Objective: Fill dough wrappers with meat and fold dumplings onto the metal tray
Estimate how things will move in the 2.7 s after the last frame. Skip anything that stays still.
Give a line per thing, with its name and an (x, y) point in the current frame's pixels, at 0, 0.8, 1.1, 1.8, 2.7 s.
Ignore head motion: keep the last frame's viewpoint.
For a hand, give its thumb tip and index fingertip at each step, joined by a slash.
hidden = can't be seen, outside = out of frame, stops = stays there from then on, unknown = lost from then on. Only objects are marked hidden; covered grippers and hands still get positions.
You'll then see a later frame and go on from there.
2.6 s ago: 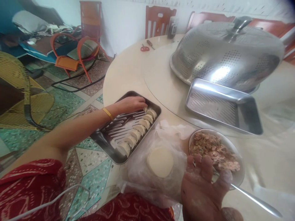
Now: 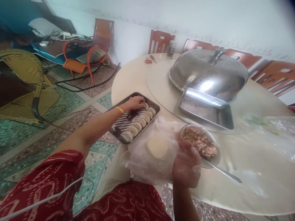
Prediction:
left hand: (144, 106)/(144, 102) (143, 105)/(143, 103) (142, 106)/(143, 103) (142, 105)/(141, 103) (105, 114)/(107, 111)

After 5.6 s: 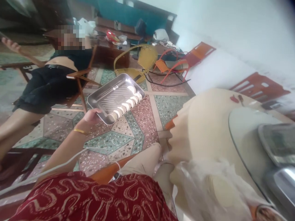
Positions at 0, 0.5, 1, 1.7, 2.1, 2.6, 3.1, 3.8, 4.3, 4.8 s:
metal tray of dumplings: (116, 99) (159, 115) (206, 133) (210, 139) stops
folded dumpling: (132, 89) (176, 111) (224, 135) (225, 140) (223, 139) stops

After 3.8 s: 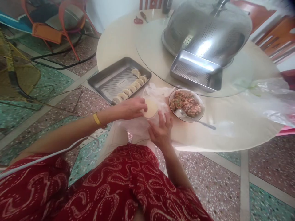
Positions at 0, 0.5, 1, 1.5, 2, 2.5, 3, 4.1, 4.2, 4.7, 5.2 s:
round dough wrapper: (150, 108) (151, 108) (151, 108) (151, 107) (151, 105) (150, 103) (147, 106) (134, 133) (135, 133) (143, 130) (160, 131)
left hand: (142, 113)/(144, 113) (145, 114)/(145, 114) (145, 113)/(144, 113) (145, 113)/(144, 114) (146, 112)/(144, 113) (146, 109)/(144, 111) (138, 97)/(143, 99) (127, 107)/(147, 121) (129, 109)/(146, 120) (142, 119)/(153, 118) (161, 121)/(170, 124)
right hand: (150, 127)/(148, 121) (150, 129)/(150, 131) (152, 123)/(151, 122) (149, 116)/(148, 117) (148, 115)/(147, 114) (150, 112)/(148, 112) (153, 94)/(152, 95) (135, 121)/(133, 120) (135, 122)/(134, 122) (193, 128)/(191, 125) (208, 121)/(202, 120)

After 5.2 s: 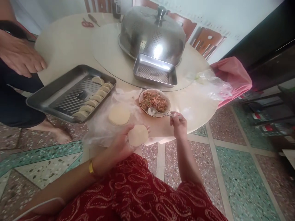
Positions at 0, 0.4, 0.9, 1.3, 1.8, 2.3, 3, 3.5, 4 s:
round dough wrapper: (138, 135) (140, 132) (141, 131) (139, 132) (139, 131) (138, 131) (144, 124) (142, 125) (142, 125)
long metal spoon: (165, 114) (167, 112) (165, 115) (164, 115) (167, 113) (161, 113) (160, 122) (165, 121) (167, 124)
dollop of meat filling: hidden hidden hidden (155, 112) (155, 112) (150, 111) (144, 120) (141, 123) (141, 124)
left hand: (135, 126)/(145, 125) (138, 122)/(146, 122) (139, 122)/(147, 122) (137, 122)/(146, 122) (137, 122)/(146, 122) (136, 122)/(145, 121) (139, 113)/(149, 114) (137, 115)/(148, 116) (138, 115)/(147, 116)
right hand: (174, 113)/(170, 114) (172, 116)/(169, 112) (167, 118)/(163, 116) (167, 119)/(163, 118) (172, 117)/(168, 115) (167, 116)/(162, 116) (173, 126)/(168, 125) (183, 128)/(177, 127) (182, 128)/(176, 128)

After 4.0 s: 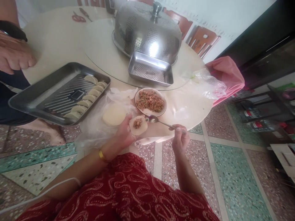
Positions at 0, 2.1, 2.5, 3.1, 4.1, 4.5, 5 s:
round dough wrapper: (138, 125) hidden (130, 128) (125, 122) stops
long metal spoon: (164, 123) (143, 137) (139, 137) (135, 136) (131, 138) (135, 138) (141, 131)
dollop of meat filling: (137, 124) hidden (128, 129) (122, 122) stops
right hand: (178, 127)/(172, 127) (161, 153)/(155, 151) (153, 151)/(145, 150) (155, 153)/(148, 152) (147, 155)/(139, 154) (152, 153)/(145, 152) (156, 148)/(150, 147)

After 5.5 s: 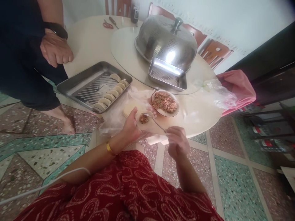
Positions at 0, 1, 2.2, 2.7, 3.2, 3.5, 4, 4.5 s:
round dough wrapper: (145, 120) (152, 122) (151, 120) (147, 119) (143, 118) (141, 119) stops
long metal spoon: (159, 126) (170, 113) (169, 124) (164, 127) (152, 131) (157, 129) (154, 128) (151, 123)
dollop of meat filling: (144, 118) (151, 121) (150, 120) (146, 118) (141, 116) (139, 118) stops
left hand: (138, 109)/(151, 110) (148, 113)/(156, 113) (146, 110)/(156, 112) (140, 109)/(152, 110) (134, 108)/(148, 108) (131, 107)/(144, 107) stops
right hand: (171, 139)/(166, 137) (173, 119)/(169, 117) (183, 136)/(180, 133) (178, 140)/(175, 137) (166, 145)/(159, 143) (168, 144)/(164, 144) (165, 141)/(160, 141) (164, 135)/(160, 134)

